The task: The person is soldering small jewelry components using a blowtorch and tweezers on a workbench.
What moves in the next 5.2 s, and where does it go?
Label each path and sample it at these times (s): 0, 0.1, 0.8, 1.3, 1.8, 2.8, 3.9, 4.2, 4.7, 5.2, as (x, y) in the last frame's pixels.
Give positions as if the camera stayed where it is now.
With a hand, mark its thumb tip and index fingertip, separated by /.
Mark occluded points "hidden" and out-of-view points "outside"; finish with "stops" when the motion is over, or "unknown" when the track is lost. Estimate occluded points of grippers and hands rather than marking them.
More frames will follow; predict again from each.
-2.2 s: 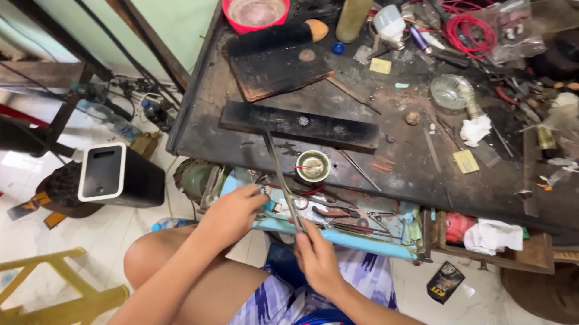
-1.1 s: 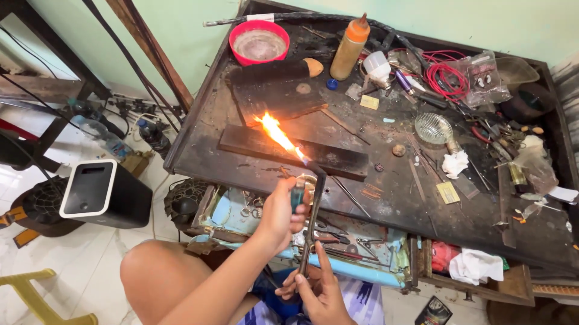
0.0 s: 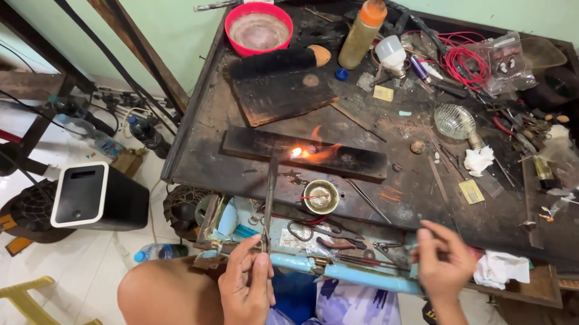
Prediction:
metal blowtorch with bent nozzle: (269, 212) (270, 212) (278, 214) (327, 222) (279, 186) (328, 232) (253, 192) (254, 199) (306, 218) (326, 232)
left hand: (261, 258)/(259, 236) (264, 256)/(262, 235) (271, 257)/(271, 236) (308, 272)/(323, 244) (267, 216)/(275, 193) (306, 280)/(322, 257) (243, 230)/(243, 207) (245, 240)/(242, 217) (289, 266)/(295, 248) (298, 277)/(319, 257)
right hand: (424, 233)/(422, 225) (446, 227)/(446, 221) (421, 217)/(422, 216) (423, 219)/(423, 217) (422, 219)/(422, 217) (421, 221)/(421, 220) (404, 226)/(402, 239) stops

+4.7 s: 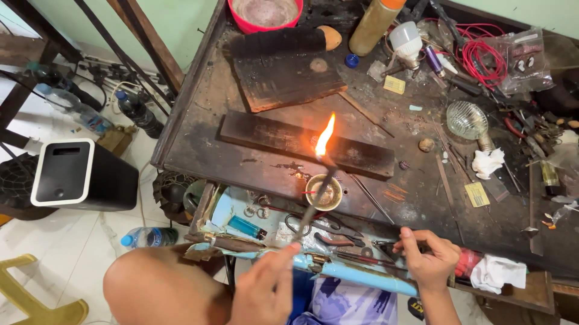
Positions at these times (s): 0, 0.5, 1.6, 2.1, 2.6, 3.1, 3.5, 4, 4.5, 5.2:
metal blowtorch with bent nozzle: (308, 215) (328, 231) (252, 202) (286, 217) (246, 183) (238, 195) (248, 193) (244, 188) (245, 185) (249, 184)
left hand: (288, 265)/(296, 247) (296, 275)/(320, 257) (241, 249)/(240, 226) (270, 261)/(275, 245) (236, 222)/(234, 202) (228, 240)/(226, 218) (235, 237)/(238, 216) (230, 229)/(234, 209) (230, 228)/(235, 205) (233, 224)/(239, 202)
right hand: (405, 227)/(403, 240) (404, 229)/(403, 241) (390, 230)/(399, 237) (389, 229)/(397, 237) (390, 229)/(398, 238) (390, 229)/(399, 238) (386, 229)/(398, 237) stops

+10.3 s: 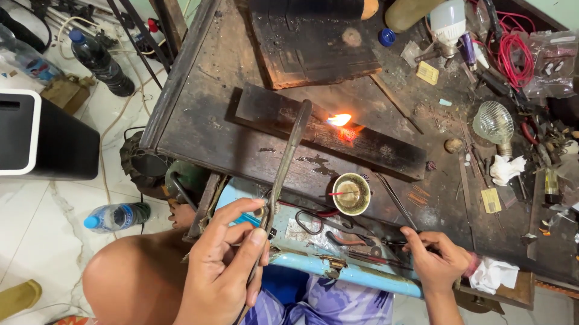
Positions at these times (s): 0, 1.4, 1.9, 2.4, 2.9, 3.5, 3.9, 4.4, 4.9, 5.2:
metal blowtorch with bent nozzle: (280, 178) (281, 178) (279, 174) (281, 176) (311, 196) (375, 252) (368, 243) (371, 251) (376, 243) (376, 242)
left hand: (258, 233)/(263, 202) (259, 231)/(267, 202) (257, 232)/(262, 201) (261, 229)/(266, 203) (291, 254)/(297, 228) (350, 297)/(376, 278) (348, 290)/(367, 273) (351, 295)/(370, 280) (352, 280)/(377, 267) (353, 279)/(378, 267)
right hand: (404, 229)/(415, 241) (405, 229)/(415, 241) (404, 228)/(415, 240) (404, 228)/(415, 240) (403, 227)/(414, 240) (417, 235)/(423, 244) (418, 237)/(423, 241) (416, 237)/(422, 244) (413, 234)/(420, 241) (413, 232)/(421, 242)

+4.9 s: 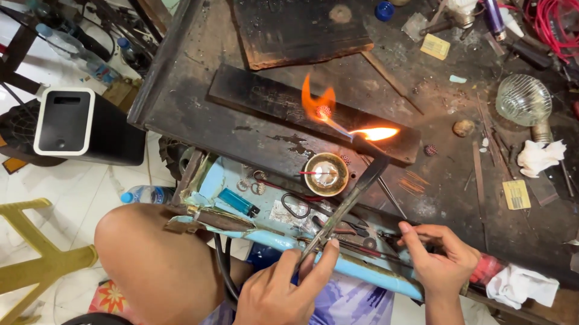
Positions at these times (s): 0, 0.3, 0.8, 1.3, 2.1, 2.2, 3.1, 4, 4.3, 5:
metal blowtorch with bent nozzle: (335, 219) (336, 219) (339, 218) (339, 215) (346, 215) (345, 215) (350, 222) (340, 213) (340, 211) (350, 220)
left hand: (304, 255)/(332, 244) (307, 254)/(335, 245) (310, 251)/(337, 243) (309, 251)/(339, 240) (306, 255)/(341, 243) (305, 252)/(340, 242) (310, 260)/(343, 250) (307, 251)/(339, 237) (308, 250)/(337, 234) (314, 262)/(342, 251)

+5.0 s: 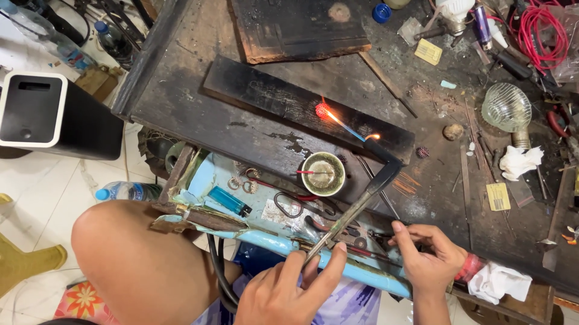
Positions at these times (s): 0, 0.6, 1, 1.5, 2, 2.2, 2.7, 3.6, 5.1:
metal blowtorch with bent nozzle: (346, 218) (340, 211) (337, 209) (361, 223) (345, 213) (342, 212) (339, 209) (336, 206) hidden
left hand: (310, 259)/(339, 248) (307, 249)/(335, 235) (305, 247)/(335, 231) (315, 259)/(350, 252) (308, 252)/(337, 243) (308, 252)/(335, 241) (306, 247)/(335, 234) (305, 244)/(332, 230) (125, 10)/(128, 3)
right hand: (395, 222)/(403, 233) (397, 221)/(403, 231) (397, 221)/(403, 232) (397, 221)/(404, 233) (395, 221)/(403, 231) (396, 221)/(403, 232) (396, 221)/(403, 233) (397, 221)/(403, 233) (397, 224)/(405, 219)

